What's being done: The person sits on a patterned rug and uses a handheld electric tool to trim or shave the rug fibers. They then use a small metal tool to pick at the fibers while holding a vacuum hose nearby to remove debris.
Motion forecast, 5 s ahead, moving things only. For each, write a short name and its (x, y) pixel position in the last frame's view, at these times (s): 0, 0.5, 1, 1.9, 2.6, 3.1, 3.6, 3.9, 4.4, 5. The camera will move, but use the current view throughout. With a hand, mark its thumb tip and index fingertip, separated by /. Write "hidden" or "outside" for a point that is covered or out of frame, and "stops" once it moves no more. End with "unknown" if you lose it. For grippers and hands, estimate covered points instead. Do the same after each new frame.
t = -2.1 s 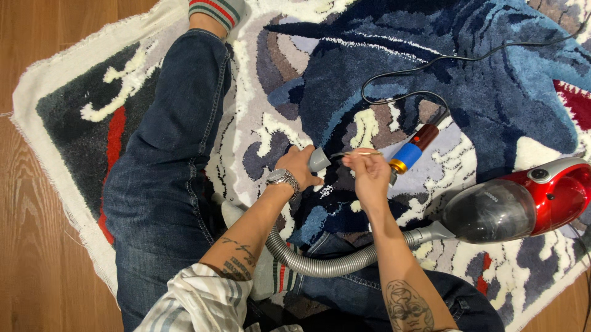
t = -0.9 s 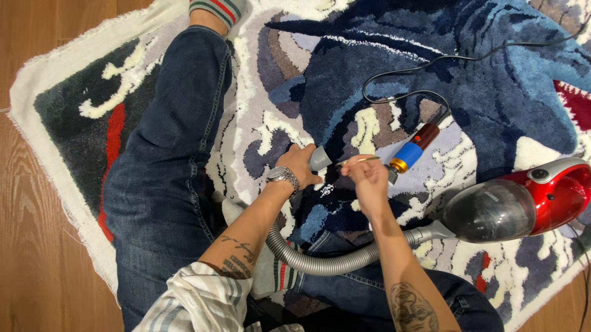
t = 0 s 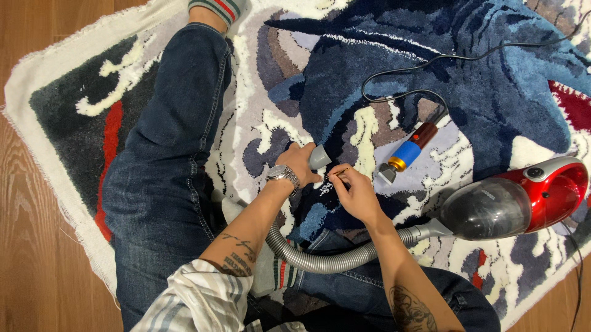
small gold metal tweezers: (338, 173) (363, 153) (340, 173) (361, 149) (338, 174) (338, 175) (337, 175) (337, 175) (361, 155) (337, 175)
right hand: (333, 176)/(329, 173) (360, 151)/(360, 147) (335, 174)/(335, 171) (356, 149)/(355, 146) (333, 176)/(331, 173) (334, 177)/(331, 175) (334, 178)/(331, 176) (332, 175)/(330, 173) (355, 152)/(353, 151) (333, 178)/(331, 174)

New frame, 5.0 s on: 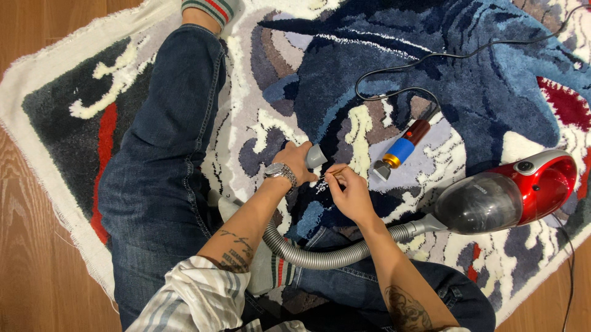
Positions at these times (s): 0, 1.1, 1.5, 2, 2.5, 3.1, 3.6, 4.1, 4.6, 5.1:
small gold metal tweezers: (332, 172) (347, 151) (336, 170) (341, 166) (346, 157) (335, 167) (360, 145) (357, 158) (344, 171) (344, 171)
left hand: (318, 181)/(310, 147) (317, 181)/(309, 148) (320, 177)/(309, 148) (319, 178)/(309, 148) (319, 177)/(311, 148) (318, 177)/(310, 146) (318, 178)/(310, 147) (320, 172)/(309, 146) (318, 175)/(309, 150) (310, 166)/(307, 150)
right hand: (328, 175)/(327, 172) (340, 151)/(340, 147) (331, 172)/(330, 169) (337, 167)/(334, 168) (341, 157)/(340, 156) (331, 169)/(329, 168) (353, 146)/(355, 142) (349, 156)/(348, 154) (338, 172)/(337, 169) (338, 171)/(338, 169)

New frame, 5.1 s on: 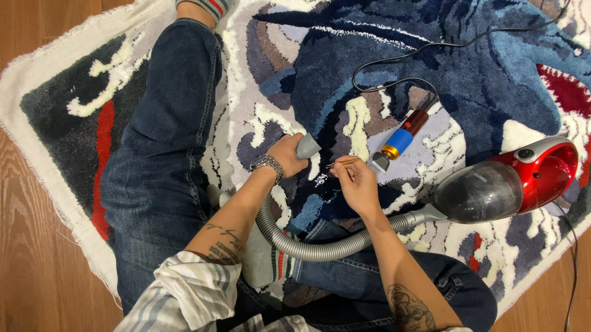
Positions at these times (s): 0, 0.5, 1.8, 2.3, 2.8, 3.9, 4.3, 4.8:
gray vacuum hose with nozzle: (279, 241) (278, 238) (277, 266) (277, 265) (277, 265) (275, 258) (273, 237) (276, 221)
small gold metal tweezers: (343, 163) (354, 159) (338, 159) (332, 163) (333, 162) (343, 159) (363, 154) (356, 182)
left hand: (309, 160)/(305, 144) (306, 142)/(286, 131) (309, 183)/(294, 165) (309, 182)/(293, 164) (310, 185)/(296, 165) (294, 169)/(279, 154) (279, 144)/(259, 128) (253, 139)/(233, 114)
right hand: (337, 163)/(336, 161) (346, 159)/(346, 156) (332, 159)/(331, 158) (327, 166)/(324, 164) (328, 161)/(327, 162) (337, 160)/(337, 157) (355, 156)/(355, 155) (350, 187)/(353, 186)

